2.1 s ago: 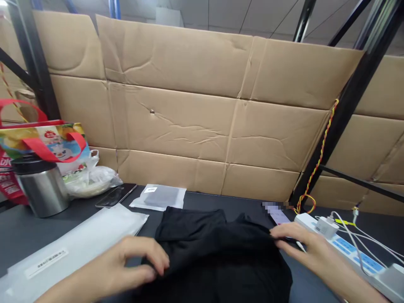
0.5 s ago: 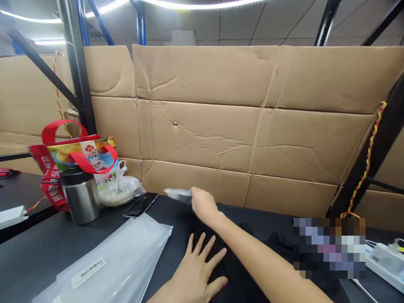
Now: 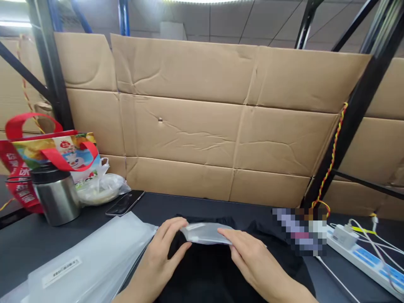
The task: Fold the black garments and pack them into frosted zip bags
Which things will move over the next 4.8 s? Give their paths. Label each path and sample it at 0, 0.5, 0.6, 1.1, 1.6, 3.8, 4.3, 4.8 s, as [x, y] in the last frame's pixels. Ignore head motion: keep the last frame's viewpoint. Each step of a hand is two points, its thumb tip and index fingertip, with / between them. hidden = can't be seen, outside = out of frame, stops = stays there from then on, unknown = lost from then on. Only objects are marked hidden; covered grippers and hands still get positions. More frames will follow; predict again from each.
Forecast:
frosted zip bag: [206, 233] [238, 246] [228, 250] [239, 249] [250, 249] hidden [94, 270] [94, 270]
black garment: [207, 233] [230, 243] [221, 246] [228, 245] [232, 244] [210, 269] [218, 262] [221, 239]
left hand: [185, 243]/[189, 229] [191, 265]/[202, 270] [188, 264]/[196, 267] [190, 267]/[198, 270] [194, 263]/[199, 267] unknown
right hand: [235, 248]/[218, 233] [220, 264]/[213, 272] [243, 254]/[237, 259] [266, 248]/[259, 253] [265, 248]/[258, 242] [212, 293]/[205, 265] [219, 274]/[216, 245] [266, 232]/[264, 226]

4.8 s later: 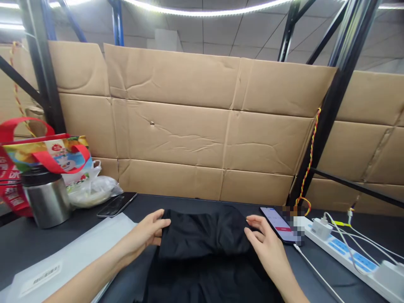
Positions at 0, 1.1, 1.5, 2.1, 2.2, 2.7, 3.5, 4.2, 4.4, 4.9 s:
black garment: [205, 234] [208, 241] [206, 266] [197, 245] [198, 246] [204, 245] [200, 238] stops
right hand: [246, 227]/[246, 222] [267, 237]/[263, 237] [253, 242]/[247, 237] [222, 205]/[221, 209] [221, 209]/[219, 209] [227, 221]/[225, 214] [228, 222]/[225, 215] [230, 217]/[226, 214] [242, 210]/[235, 211] [243, 218]/[239, 216]

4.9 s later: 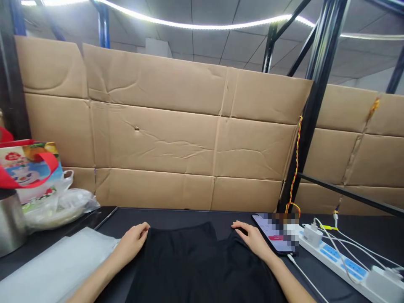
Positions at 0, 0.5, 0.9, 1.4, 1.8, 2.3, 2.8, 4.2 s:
black garment: [183, 265] [183, 265] [183, 265] [183, 265] [183, 265] [183, 265] [183, 270] [181, 300]
left hand: [148, 230]/[150, 236] [148, 231]/[150, 237] [148, 232]/[150, 237] [149, 231]/[150, 238] [150, 220]/[150, 234] [155, 232]/[157, 231] [154, 239]/[155, 232] outside
right hand: [236, 230]/[232, 228] [236, 230]/[232, 228] [236, 230]/[232, 228] [236, 230]/[232, 228] [236, 230]/[232, 228] [236, 229]/[232, 228] [209, 228]/[207, 223] [206, 268]/[199, 261]

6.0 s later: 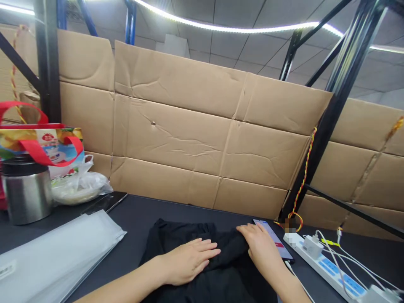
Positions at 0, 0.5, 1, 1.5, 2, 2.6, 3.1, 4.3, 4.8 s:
frosted zip bag: [54, 257] [54, 257] [54, 257] [54, 257] [54, 257] [39, 269] [139, 250] hidden [182, 230]
black garment: [208, 250] [194, 245] [185, 251] [192, 248] [176, 246] [173, 254] [200, 224] [183, 237] [181, 237]
left hand: [208, 265]/[224, 255] [199, 278]/[208, 262] [131, 271]/[152, 259] [162, 259]/[173, 259] [159, 257]/[166, 259] [80, 264]/[79, 260] [158, 237]/[151, 246] unknown
right hand: [255, 244]/[235, 230] [203, 253]/[196, 241] [214, 245]/[224, 254] [224, 237]/[224, 228] [169, 266]/[179, 230] [162, 273]/[175, 234] [206, 219]/[198, 219] [167, 265]/[168, 244] [178, 269]/[171, 258]

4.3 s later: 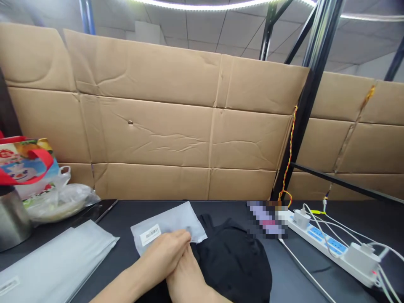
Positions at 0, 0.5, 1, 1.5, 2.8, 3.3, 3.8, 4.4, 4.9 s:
frosted zip bag: hidden [171, 230] [169, 233] [172, 232] [172, 208] [158, 211] [151, 212] stops
black garment: [177, 236] [172, 237] [170, 235] [171, 231] [171, 207] [158, 210] [153, 211] stops
black garment: [211, 261] [211, 261] [211, 261] [211, 261] [211, 261] [211, 261] [175, 264] [176, 267] [176, 272]
right hand: [164, 266]/[163, 244] [173, 268]/[165, 259] [208, 239]/[203, 247] [209, 238]/[205, 247] [204, 243]/[199, 231] [202, 248]/[197, 237] [205, 219]/[201, 219] [219, 247]/[204, 241] [210, 253]/[201, 247]

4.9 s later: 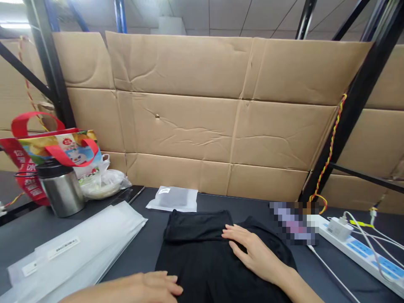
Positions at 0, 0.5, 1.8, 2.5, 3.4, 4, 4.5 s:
black garment: [202, 255] [205, 253] [224, 239] [218, 235] [203, 237] [211, 235] [194, 241]
left hand: outside [182, 241]/[179, 249] [216, 240]/[228, 229] [224, 253]/[233, 253] [160, 251]/[178, 246] [181, 250]/[194, 250] [182, 251]/[190, 254]
right hand: [231, 244]/[221, 237] [230, 242]/[221, 238] [267, 247]/[239, 226] [228, 230]/[223, 214] [236, 225]/[237, 232] [240, 226]/[245, 228] [191, 269]/[192, 231]

